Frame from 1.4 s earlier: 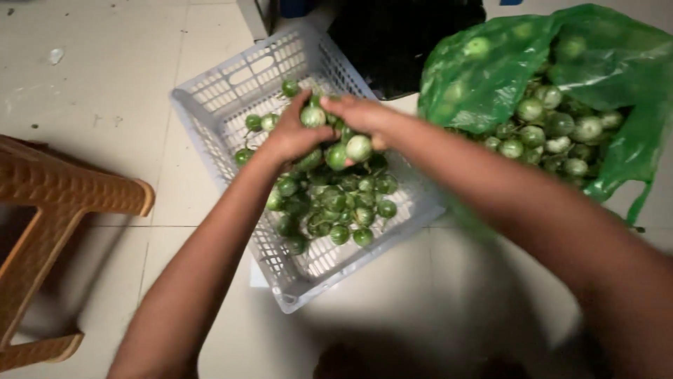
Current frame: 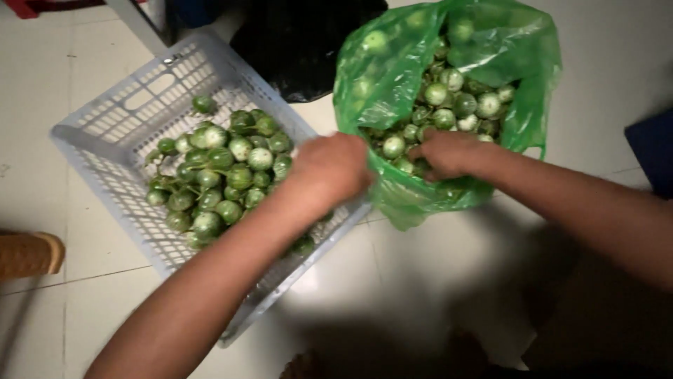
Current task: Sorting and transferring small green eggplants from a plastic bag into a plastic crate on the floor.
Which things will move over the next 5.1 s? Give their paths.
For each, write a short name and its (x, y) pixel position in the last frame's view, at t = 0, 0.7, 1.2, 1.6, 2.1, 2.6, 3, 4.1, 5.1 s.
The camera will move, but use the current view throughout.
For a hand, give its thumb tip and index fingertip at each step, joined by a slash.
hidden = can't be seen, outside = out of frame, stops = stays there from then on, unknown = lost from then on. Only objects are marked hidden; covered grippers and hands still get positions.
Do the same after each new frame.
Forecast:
striped green eggplant: hidden (428, 133) (422, 122) (346, 139) (294, 191) hidden hidden hidden hidden
small green eggplant: hidden hidden (405, 167) (304, 140) (212, 150) hidden hidden hidden hidden
left hand: (365, 170)/(353, 163) (449, 196)/(448, 188) (411, 188)/(404, 159) (288, 139)/(300, 129) (227, 153)/(217, 145) (291, 146)/(295, 135) (415, 161)/(416, 146) (423, 160)/(405, 127) (429, 169)/(406, 143)
right hand: (427, 179)/(411, 161) (433, 115)/(423, 119) (426, 102)/(422, 108) (343, 120)/(340, 123) (291, 205)/(289, 186) (425, 116)/(439, 99) (421, 142)/(435, 91) (428, 123)/(446, 90) (417, 107)/(461, 83)

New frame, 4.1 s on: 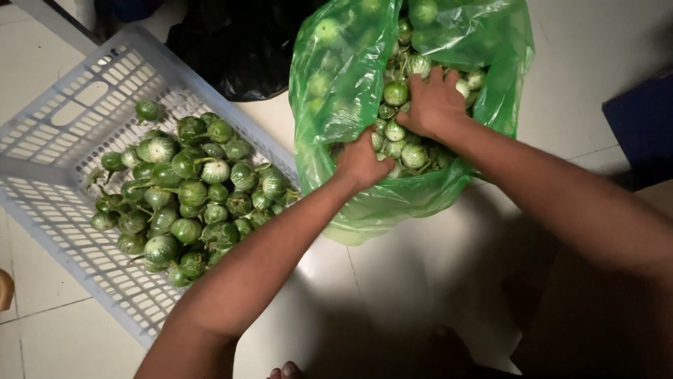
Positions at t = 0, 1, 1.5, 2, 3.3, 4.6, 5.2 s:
handful of small green eggplants: (402, 132) (404, 135) (398, 138) (397, 138) (420, 70) (162, 138) (156, 131)
left hand: (393, 160)/(373, 124) (400, 169)/(375, 141) (400, 166)/(376, 137) (402, 164)/(382, 134) (439, 110)/(387, 6) (139, 159)/(106, 148) (343, 160)/(296, 135)
right hand: (397, 119)/(414, 81) (383, 103)/(430, 72) (369, 117)/(412, 82) (370, 127)/(397, 92) (407, 17)/(404, 6) (181, 120)/(186, 95) (470, 91)/(516, 78)

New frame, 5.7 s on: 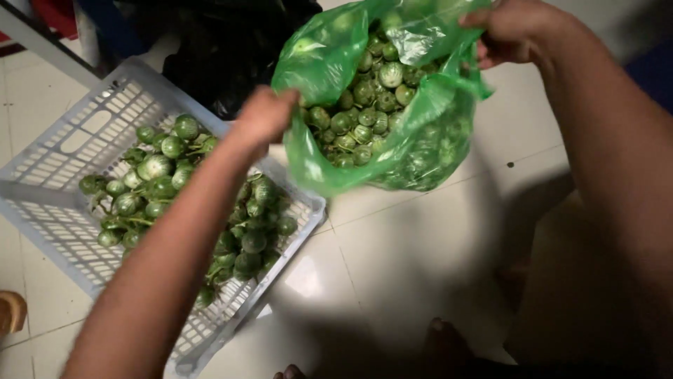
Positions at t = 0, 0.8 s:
green plastic bag of eggplants: (381, 100) (355, 38)
left hand: (295, 96)/(293, 114) (294, 40)/(300, 46)
right hand: (460, 22)/(469, 39) outside

